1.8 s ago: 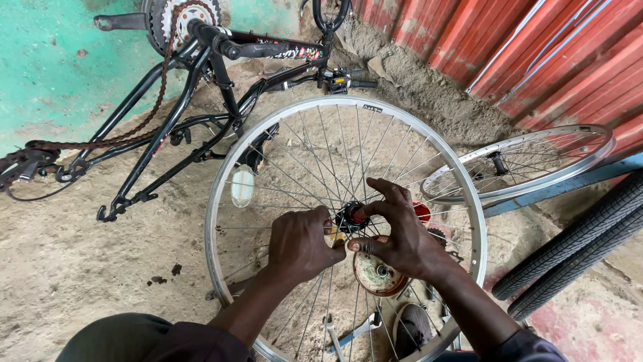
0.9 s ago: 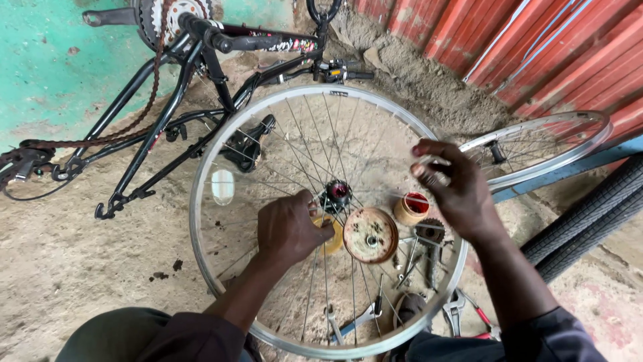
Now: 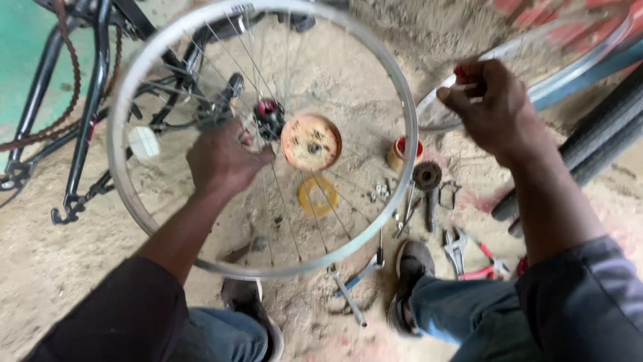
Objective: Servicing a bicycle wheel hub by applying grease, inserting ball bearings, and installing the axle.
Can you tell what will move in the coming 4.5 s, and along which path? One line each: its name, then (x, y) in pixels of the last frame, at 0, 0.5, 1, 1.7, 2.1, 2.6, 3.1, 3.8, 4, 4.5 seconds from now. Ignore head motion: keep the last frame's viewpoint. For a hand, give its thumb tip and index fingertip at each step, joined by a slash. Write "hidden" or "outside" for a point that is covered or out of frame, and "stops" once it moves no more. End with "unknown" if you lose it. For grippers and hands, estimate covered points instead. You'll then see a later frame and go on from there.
silver spoked bicycle wheel with white reflector: (265, 127) (286, 159) (271, 166) (274, 171) (271, 173) (274, 180) (271, 180) (266, 171) (264, 175) (243, 188)
red rag: hidden hidden hidden (514, 212) (514, 212) (514, 212) (514, 212) (542, 271) (547, 286) (541, 275)
left hand: (272, 152)/(241, 139) (280, 176)/(263, 170) (269, 184)/(253, 179) (271, 194)/(259, 183) (268, 195)/(257, 185) (270, 201)/(259, 192) (269, 202)/(256, 193) (269, 191)/(254, 188) (264, 197)/(250, 193) (231, 209)/(223, 208)
right hand: (443, 93)/(463, 74) (430, 96)/(458, 69) (420, 132)/(425, 115) (407, 150)/(409, 143) (408, 156)/(416, 147) (410, 157)/(411, 154) (414, 155)/(426, 141) (493, 267)/(520, 272) (497, 271)/(516, 271) (529, 276)/(532, 288)

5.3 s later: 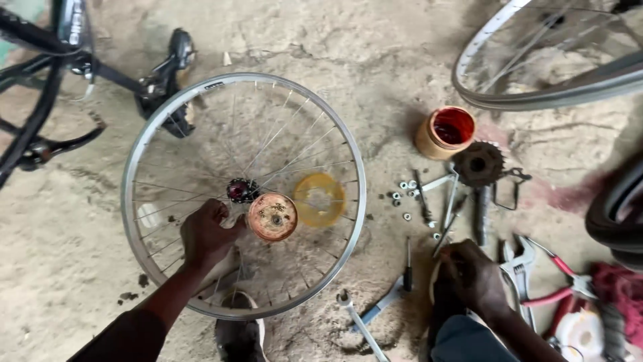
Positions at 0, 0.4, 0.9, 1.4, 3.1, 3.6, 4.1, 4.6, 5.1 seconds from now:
silver spoked bicycle wheel with white reflector: (242, 193) (240, 200) (238, 200) (229, 200) (235, 184) stops
yellow plastic spoke protector disc: (320, 199) (324, 197) (348, 184) (403, 159) (408, 182) (407, 181) (405, 180) stops
left hand: (243, 222)/(223, 220) (242, 222)/(222, 230) (241, 227)/(220, 231) (233, 224)/(214, 228) (240, 209)/(223, 203) (243, 213)/(230, 201) (244, 212)/(227, 198) (242, 215)/(224, 198) (238, 219)/(211, 195)
right hand: (447, 265)/(446, 253) (350, 220)/(336, 211) (371, 198)/(365, 192) (425, 177)/(436, 169) (434, 201)/(452, 192) unknown

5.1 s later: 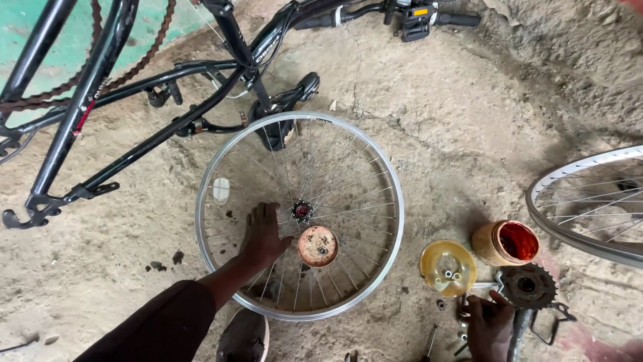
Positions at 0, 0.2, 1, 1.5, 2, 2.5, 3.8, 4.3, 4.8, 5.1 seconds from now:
round orange lid with ball bearings: (318, 246) (318, 246) (324, 242) (366, 263) (380, 280) (383, 288) (426, 204) stops
yellow plastic spoke protector disc: (447, 267) (447, 267) (447, 267) (447, 267) (447, 267) (447, 267) (452, 261) (522, 318) (512, 318) (512, 318)
left hand: (288, 237)/(278, 207) (290, 235)/(288, 219) (307, 240)/(301, 238) (347, 260)/(339, 256) (360, 277)/(354, 271) (367, 289)/(360, 282) (323, 227)/(320, 219) (324, 233)/(322, 226) (314, 240)/(311, 226) (303, 244)/(298, 227)
right hand: (475, 303)/(492, 298) (470, 298)/(489, 296) (438, 295)/(453, 284) (411, 293)/(425, 268) (402, 294)/(416, 267) (405, 292)/(422, 277) (440, 284)/(475, 249) (493, 340)/(533, 319) (435, 349)/(446, 347) (420, 352)/(439, 358)

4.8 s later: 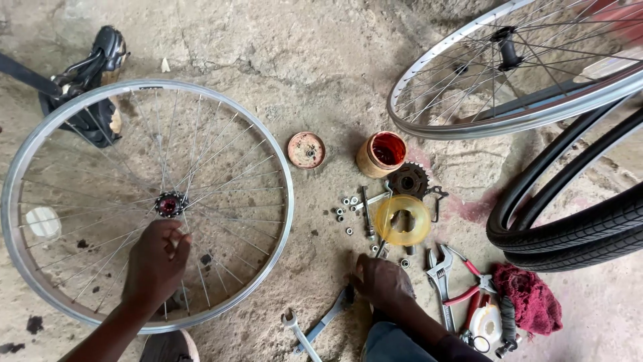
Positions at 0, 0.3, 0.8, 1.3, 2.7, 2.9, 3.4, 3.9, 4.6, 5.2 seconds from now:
silver spoked bicycle wheel with white reflector: (161, 205) (161, 205) (161, 205) (141, 205) hidden hidden hidden hidden hidden hidden
yellow plastic spoke protector disc: (403, 220) (403, 220) (389, 214) (418, 231) (454, 341) stops
left hand: (187, 241)/(178, 229) (178, 251)/(163, 235) (160, 252)/(127, 226) (160, 244)/(122, 220) outside unknown
right hand: (352, 277)/(361, 269) (345, 282)/(362, 278) (388, 213)/(409, 187) (424, 233)/(447, 222) unknown

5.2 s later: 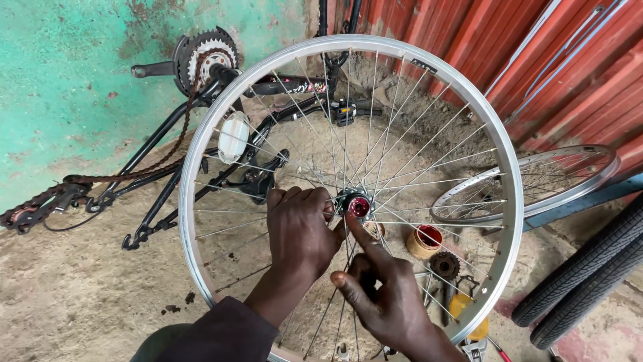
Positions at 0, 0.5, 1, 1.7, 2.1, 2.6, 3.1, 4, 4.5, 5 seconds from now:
silver spoked bicycle wheel with white reflector: (354, 205) (343, 211) (351, 225) (352, 223) (351, 222) (354, 221) (352, 217) (340, 207) (318, 202) (295, 178)
left hand: (338, 219)/(329, 217) (323, 223)/(324, 213) (331, 231)/(336, 222) (339, 231)/(331, 221) (342, 229)/(331, 223) (346, 226)/(332, 223) (336, 227)/(330, 216) (316, 215)/(321, 210) (303, 221)/(305, 213) (284, 184)/(284, 189)
right hand: (333, 275)/(354, 215) (367, 254)/(371, 215) (361, 279)/(362, 231) (373, 276)/(378, 224) (370, 276)/(369, 225) (372, 274)/(372, 221) (365, 282)/(358, 224) (342, 267)/(348, 209) (389, 236)/(410, 197) (386, 243)/(400, 199)

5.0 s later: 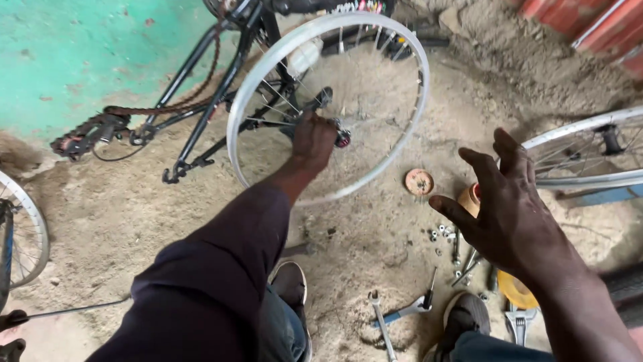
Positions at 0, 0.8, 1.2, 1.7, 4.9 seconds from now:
silver spoked bicycle wheel with white reflector: (334, 121) (292, 126) (275, 134) (281, 132) (281, 132)
left hand: (323, 127)/(323, 133) (299, 138)/(296, 141) (314, 123)/(311, 130) (405, 165)/(401, 164) (464, 106)/(473, 101)
right hand: (435, 207)/(464, 152) (501, 200)/(529, 147) (488, 214)/(502, 177) (460, 213)/(466, 191) (455, 231)/(454, 228)

